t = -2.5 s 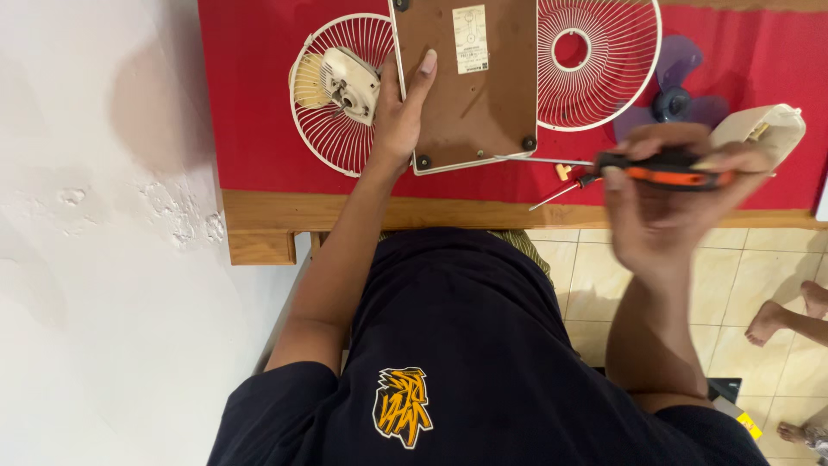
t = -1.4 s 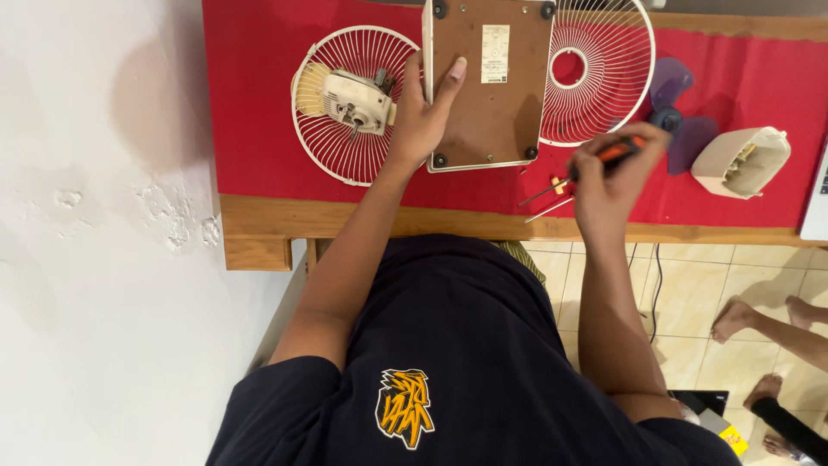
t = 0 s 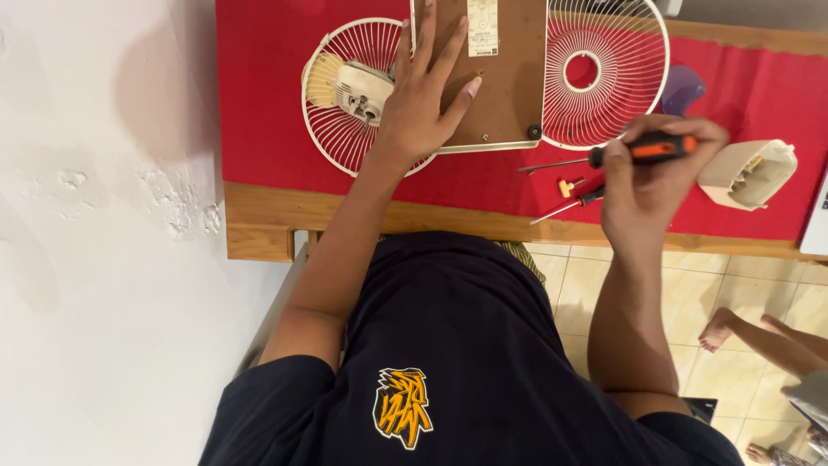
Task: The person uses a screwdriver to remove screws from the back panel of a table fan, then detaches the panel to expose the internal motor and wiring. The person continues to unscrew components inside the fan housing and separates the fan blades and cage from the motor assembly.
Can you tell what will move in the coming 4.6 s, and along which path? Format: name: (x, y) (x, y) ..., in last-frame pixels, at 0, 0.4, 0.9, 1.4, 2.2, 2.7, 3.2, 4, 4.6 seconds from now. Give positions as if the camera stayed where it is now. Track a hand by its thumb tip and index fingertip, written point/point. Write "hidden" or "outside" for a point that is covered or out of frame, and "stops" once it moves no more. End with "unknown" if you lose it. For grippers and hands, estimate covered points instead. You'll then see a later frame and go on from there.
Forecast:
black and orange screwdriver: (621, 153) (584, 146) (579, 143) (581, 145) (525, 169) (522, 176) (517, 174) (539, 179) (536, 194)
small metal screw: (485, 137) (485, 137) (485, 137) (478, 141) (474, 150) (477, 149) (495, 147) (481, 144) (475, 148)
right hand: (611, 147)/(661, 138) (576, 133)/(627, 137) (572, 131)/(619, 135) (573, 133)/(620, 137) (505, 189)/(536, 160) (512, 186)/(529, 172) (512, 188)/(512, 177) (545, 204)/(573, 174) (550, 230)/(550, 196)

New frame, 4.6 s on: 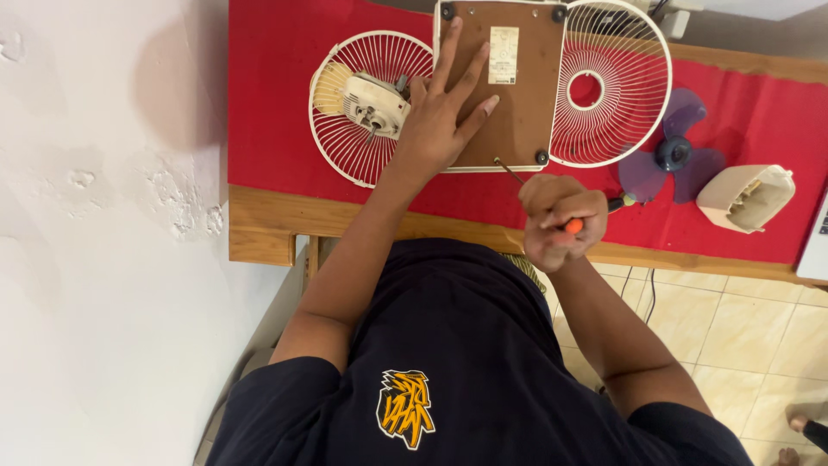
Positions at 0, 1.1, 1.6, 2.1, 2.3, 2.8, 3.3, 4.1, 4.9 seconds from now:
black and orange screwdriver: (550, 207) (547, 186) (549, 183) (545, 183) (547, 177) (547, 178) (553, 166) (553, 169) (621, 175)
right hand: (564, 243)/(563, 209) (572, 212)/(578, 190) (564, 213)/(579, 190) (542, 206)/(569, 194) (557, 200)/(572, 185) (548, 195)/(580, 180) (559, 185)/(588, 164) (543, 185)/(590, 167) (620, 169)/(633, 157)

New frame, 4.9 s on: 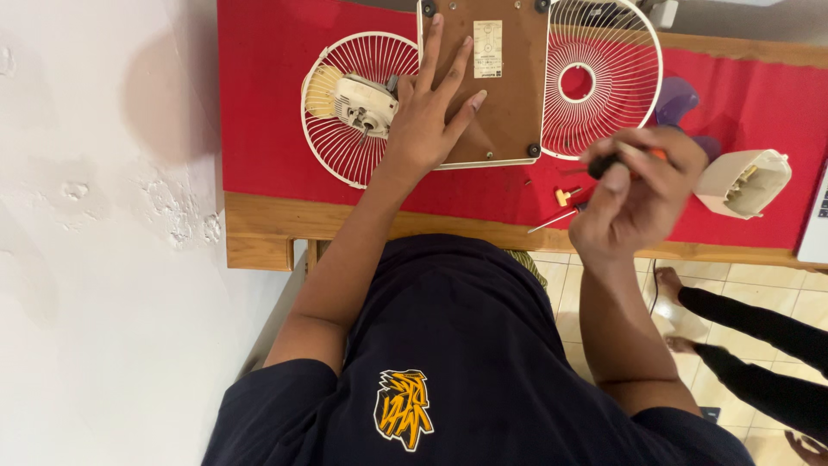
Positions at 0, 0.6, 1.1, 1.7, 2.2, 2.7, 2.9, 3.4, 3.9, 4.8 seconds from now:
black and orange screwdriver: (608, 164) (509, 176) (573, 182) (561, 185) (673, 91) (627, 55) (623, 52) (622, 50) (599, 49) (604, 36)
table fan body with brown base panel: (483, 80) (488, 84) (488, 88) (484, 99) (482, 106) (483, 107) (483, 105) (485, 105) stops
small metal screw: (490, 154) (487, 159) hidden hidden (555, 176) stops
small metal screw: (517, 4) (517, 4) (517, 4) (517, 4) (517, 4) (517, 4) (517, 4) (528, 13) outside outside
left hand: (481, 99)/(468, 39) (483, 103)/(474, 45) (484, 107)/(477, 49) (481, 121)/(470, 69) (481, 134)/(470, 74) (481, 133)/(473, 75) (481, 131)/(472, 74) (482, 134)/(476, 74) (487, 134)/(477, 73) (487, 138)/(477, 76)
right hand: (607, 158)/(619, 145) (486, 163)/(489, 153) (545, 164)/(555, 152) (538, 182)/(557, 176) (640, 102)/(715, 79) (612, 58)/(675, 45) (609, 59)/(671, 45) (604, 53)/(662, 45) (594, 49)/(635, 14) (638, 46)/outside

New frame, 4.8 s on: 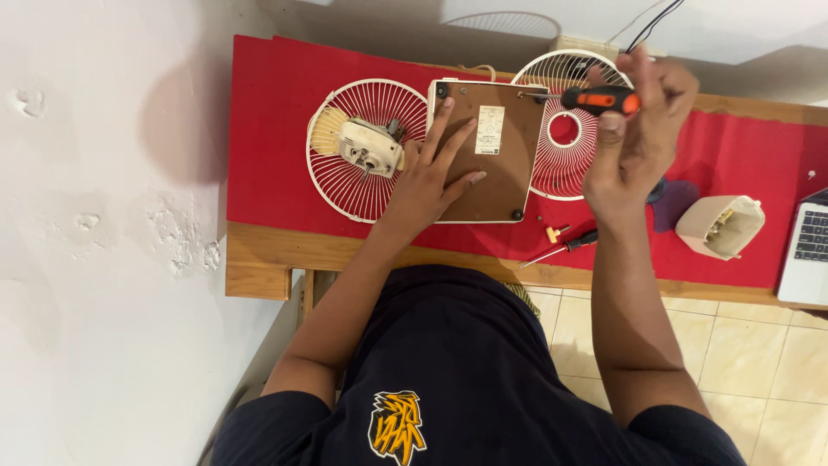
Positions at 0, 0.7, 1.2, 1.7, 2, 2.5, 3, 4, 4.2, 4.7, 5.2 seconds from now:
black and orange screwdriver: (582, 98) (578, 98) (569, 103) (566, 100) (572, 97) (571, 97) (581, 101) (581, 98) (585, 87) (601, 83) (537, 109)
right hand: (611, 109)/(639, 56) (609, 107)/(620, 87) (576, 127)/(604, 101) (573, 116)/(598, 99) (594, 110)/(608, 92) (574, 113)/(605, 91) (590, 106)/(637, 109) (595, 104)/(621, 86) (607, 94)/(640, 68) (593, 91)/(597, 73) (517, 99)/(524, 87)

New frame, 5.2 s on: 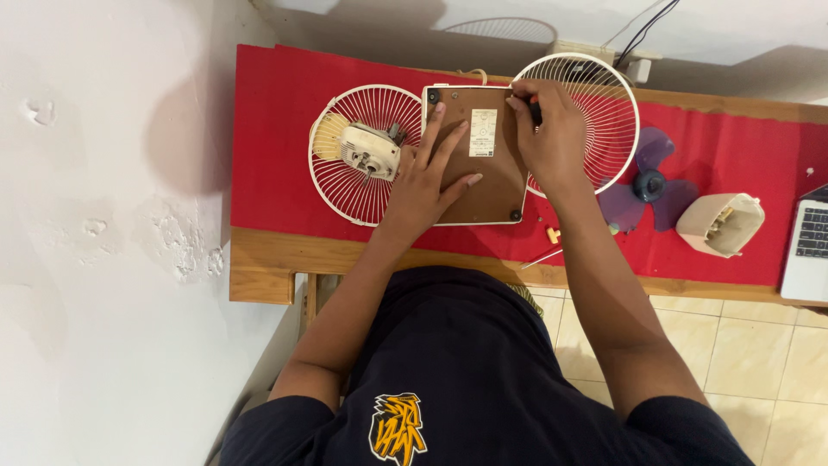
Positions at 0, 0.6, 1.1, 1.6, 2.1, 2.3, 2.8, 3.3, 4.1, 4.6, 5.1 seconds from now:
black and orange screwdriver: (534, 110) (534, 105) (536, 105) (562, 117) (559, 230) (557, 239) (569, 255) (555, 242) (583, 126) (540, 108) (520, 111)
small metal screw: (510, 93) (510, 90) (515, 94) (532, 97) (539, 217) stops
left hand: (477, 179)/(462, 125) (478, 176)/(463, 122) (478, 179)/(463, 125) (476, 180)/(461, 127) (479, 181)/(460, 126) (482, 179)/(460, 129) (487, 182)/(470, 132) (486, 185)/(472, 131) (487, 209)/(463, 123) stops
right hand: (513, 101)/(520, 88) (510, 96)/(521, 81) (507, 105)/(523, 86) (534, 107)/(545, 93) (536, 220)/(549, 211) (534, 219)/(544, 215) (536, 225)/(555, 214) (529, 228)/(549, 216) (578, 130)/(626, 131) (530, 110)/(579, 105) (511, 112)/(550, 104)

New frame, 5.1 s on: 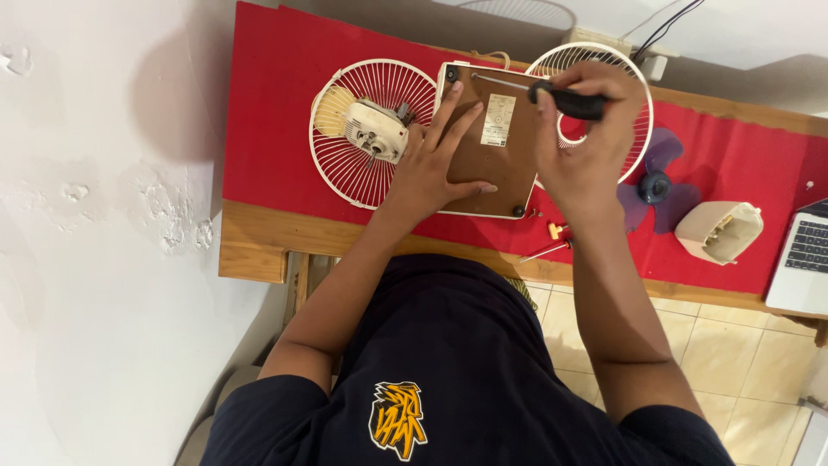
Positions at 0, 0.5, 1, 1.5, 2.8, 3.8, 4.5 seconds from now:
black and orange screwdriver: (550, 95) (511, 90) (509, 86) (512, 89) (518, 85) (531, 82) (536, 82)
right hand: (539, 95)/(584, 89) (495, 87)/(500, 61) (501, 98)/(518, 73) (504, 102)/(524, 65) (533, 99)/(544, 77) (546, 97)/(557, 72) (563, 88)/(573, 71)

